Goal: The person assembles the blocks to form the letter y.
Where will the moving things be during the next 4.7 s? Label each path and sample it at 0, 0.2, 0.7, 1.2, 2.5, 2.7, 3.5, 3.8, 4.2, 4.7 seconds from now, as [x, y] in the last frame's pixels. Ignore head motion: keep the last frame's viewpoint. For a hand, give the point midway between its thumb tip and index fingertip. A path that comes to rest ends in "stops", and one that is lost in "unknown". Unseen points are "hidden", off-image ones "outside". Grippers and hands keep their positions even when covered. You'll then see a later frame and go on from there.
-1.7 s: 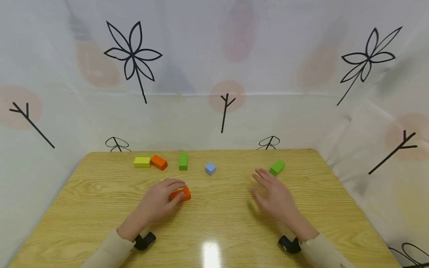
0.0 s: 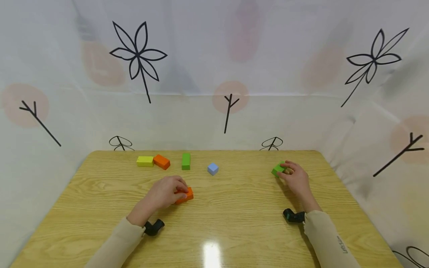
green rectangular block: [280, 169] [279, 169] [269, 169] [256, 172] [237, 173] stops
orange rectangular block: [184, 195] [185, 195] [185, 195] [185, 195] [185, 195] [185, 195] [185, 195] [187, 193] [196, 191] [210, 189]
left hand: [193, 196] [193, 196] [193, 196] [193, 196] [193, 196] [192, 196] [194, 198] [196, 195] [204, 193] [218, 192]
right hand: [286, 169] [286, 170] [276, 171] [262, 173] [243, 172] stops

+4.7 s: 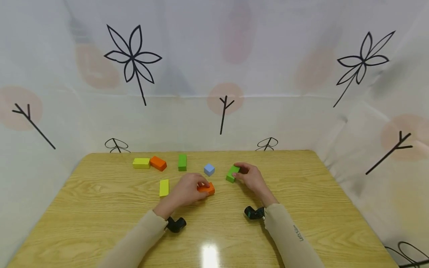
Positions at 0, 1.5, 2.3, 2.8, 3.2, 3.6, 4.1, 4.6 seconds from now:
orange rectangular block: [206, 190] [225, 184] stops
left hand: [214, 192] [235, 185] [236, 185] [232, 176] [215, 166] [214, 169] stops

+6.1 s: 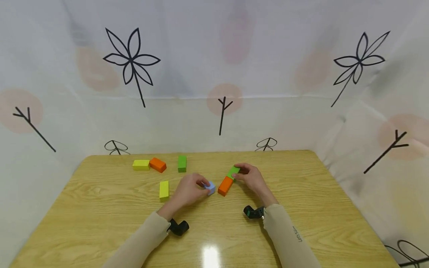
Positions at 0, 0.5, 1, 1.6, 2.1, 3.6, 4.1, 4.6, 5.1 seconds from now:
light blue cube: [210, 188] [211, 194] [215, 196] stops
left hand: [216, 191] [217, 197] [222, 201] [224, 200] [225, 199] [217, 188] [196, 170] [190, 164] [192, 163]

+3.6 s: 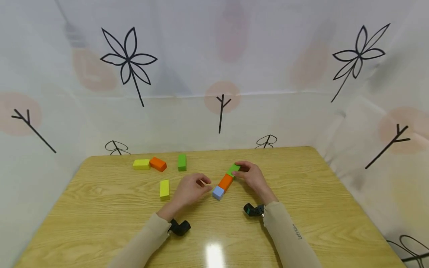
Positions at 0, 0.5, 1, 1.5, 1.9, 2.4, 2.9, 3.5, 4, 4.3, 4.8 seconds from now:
green rectangular block: [182, 163] [182, 163] [182, 163] [182, 162] [184, 162] [187, 164] [196, 171] [204, 184] [206, 186] stops
left hand: [217, 187] [196, 169] [190, 163] [192, 161] [191, 162] [194, 164] [203, 172] [209, 185] [210, 187] stops

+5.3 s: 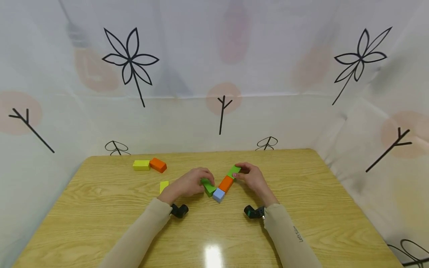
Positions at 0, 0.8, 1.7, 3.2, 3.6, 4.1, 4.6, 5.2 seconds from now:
yellow rectangular block: [164, 187] [164, 187] [164, 193] [168, 190] [176, 186] [187, 179] [195, 176] [196, 176]
left hand: [213, 187] [198, 184] [174, 191] [176, 193] [183, 190] [195, 182] [203, 179] [202, 178]

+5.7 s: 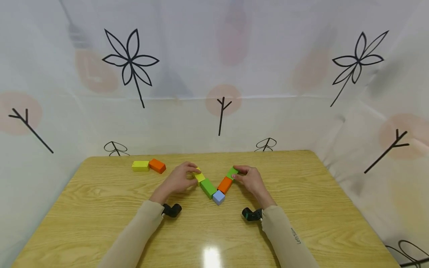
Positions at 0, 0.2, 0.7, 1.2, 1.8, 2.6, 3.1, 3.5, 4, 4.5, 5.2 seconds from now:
orange rectangular block: [157, 166] [157, 166] [157, 166] [157, 166] [157, 166] [159, 166] [159, 166] [166, 169] [173, 176] [183, 187] [200, 202]
left hand: [204, 178] [206, 178] [202, 175] [181, 168] [167, 165] [166, 168] [169, 167] [175, 169] [183, 177] [192, 188] [209, 202]

